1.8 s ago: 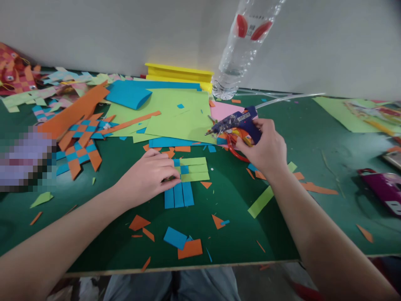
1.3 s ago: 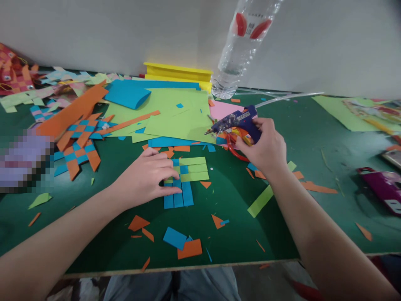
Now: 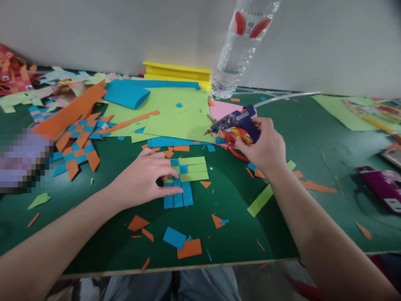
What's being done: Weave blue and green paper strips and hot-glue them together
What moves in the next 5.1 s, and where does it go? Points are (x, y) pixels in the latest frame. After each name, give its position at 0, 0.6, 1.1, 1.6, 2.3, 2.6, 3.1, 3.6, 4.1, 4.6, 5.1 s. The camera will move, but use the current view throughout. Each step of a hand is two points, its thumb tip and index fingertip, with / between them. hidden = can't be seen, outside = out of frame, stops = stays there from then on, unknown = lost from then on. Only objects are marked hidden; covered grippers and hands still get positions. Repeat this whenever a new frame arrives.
blue and green woven paper strips: (180, 176) (180, 176) (173, 177) (170, 177) stops
left hand: (185, 188)/(174, 182) (175, 169)/(176, 160) (168, 168)/(172, 161) (172, 190)/(171, 170) (170, 193)/(172, 168) (185, 180)/(184, 173) (189, 185)/(191, 175) (188, 185)/(192, 178) (187, 184)/(194, 181) (185, 182)/(186, 187) (187, 184)/(179, 183)

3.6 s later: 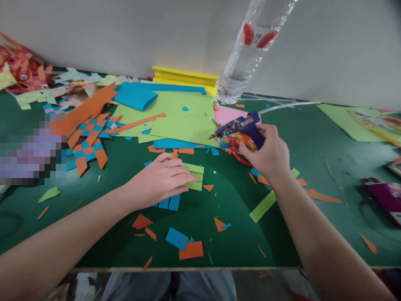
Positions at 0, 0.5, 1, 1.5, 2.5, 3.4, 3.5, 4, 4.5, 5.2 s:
dark blue hot glue gun: (244, 125) (244, 125) (244, 126) (244, 126) (216, 146) (212, 148) (212, 148) (212, 148) (213, 147) (219, 147)
left hand: (192, 187)/(196, 181) (191, 186)/(197, 184) (189, 185)/(190, 190) (191, 186)/(183, 185) (177, 165)/(180, 158) (175, 163)/(175, 164) (175, 163)/(174, 165) (175, 162)/(175, 166) (175, 164)/(175, 167) (176, 163)/(179, 161)
right hand: (238, 144)/(252, 129) (238, 144)/(252, 129) (238, 144)/(252, 129) (238, 145)/(252, 129) (224, 160)/(225, 143) (222, 161)/(221, 148) (222, 160)/(221, 148) (222, 161)/(220, 149) (223, 161)/(221, 148) (230, 158)/(227, 143)

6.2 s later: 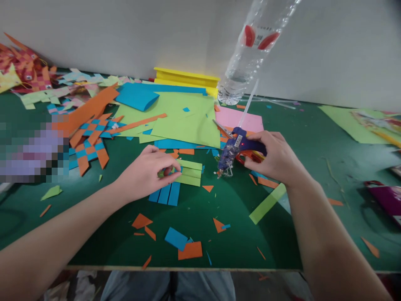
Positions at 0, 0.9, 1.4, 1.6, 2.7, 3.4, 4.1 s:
left hand: (181, 171)/(176, 174) (183, 175)/(177, 178) (182, 178)/(177, 180) (181, 179)/(177, 182) (181, 171)/(176, 175) (183, 169)/(176, 175) (184, 170)/(179, 174)

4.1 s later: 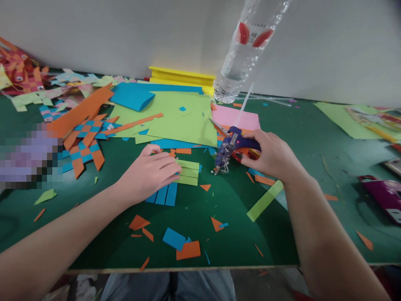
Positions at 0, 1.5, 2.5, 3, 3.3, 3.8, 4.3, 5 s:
dark blue hot glue gun: (233, 141) (233, 141) (233, 141) (233, 141) (233, 141) (233, 141) (225, 140) (213, 142)
left hand: (180, 170)/(176, 174) (182, 174)/(179, 177) (185, 183)/(192, 171) (181, 169)/(185, 167) (178, 162)/(179, 166) (173, 159)/(172, 164) (173, 156)/(167, 166) (168, 150)/(166, 163)
right hand: (243, 155)/(241, 140) (244, 154)/(241, 140) (243, 155)/(241, 141) (243, 155)/(241, 141) (243, 155)/(241, 141) (243, 155)/(241, 140) (234, 153)/(234, 137) (218, 158)/(222, 142)

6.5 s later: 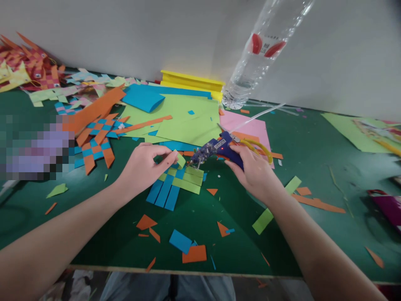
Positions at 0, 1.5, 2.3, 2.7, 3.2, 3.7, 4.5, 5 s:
dark blue hot glue gun: (220, 147) (224, 147) (221, 146) (220, 147) (223, 147) (242, 138) (262, 132) (249, 138)
right hand: (226, 162)/(226, 149) (224, 164)/(232, 147) (226, 162)/(229, 147) (227, 162)/(227, 147) (230, 161)/(231, 148) (244, 153)/(250, 138) (256, 146)/(270, 136) (238, 152)/(257, 142)

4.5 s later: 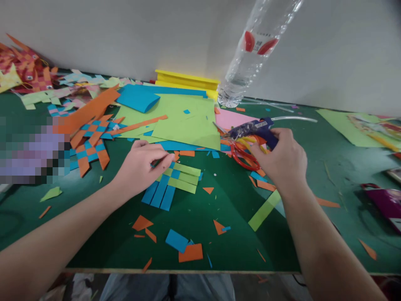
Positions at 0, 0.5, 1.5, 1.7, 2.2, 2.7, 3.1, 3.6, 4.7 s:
dark blue hot glue gun: (257, 130) (244, 135) (243, 136) stops
left hand: (173, 156)/(167, 167) (172, 156)/(169, 164) (180, 171)/(175, 173) (180, 171)/(176, 173) (180, 171)/(177, 173) (181, 172)/(181, 170) (187, 187)/(188, 170) (186, 197)/(189, 172) (183, 200)/(190, 174)
right hand: (251, 144)/(264, 134) (234, 150)/(252, 139) (241, 147)/(250, 140) stops

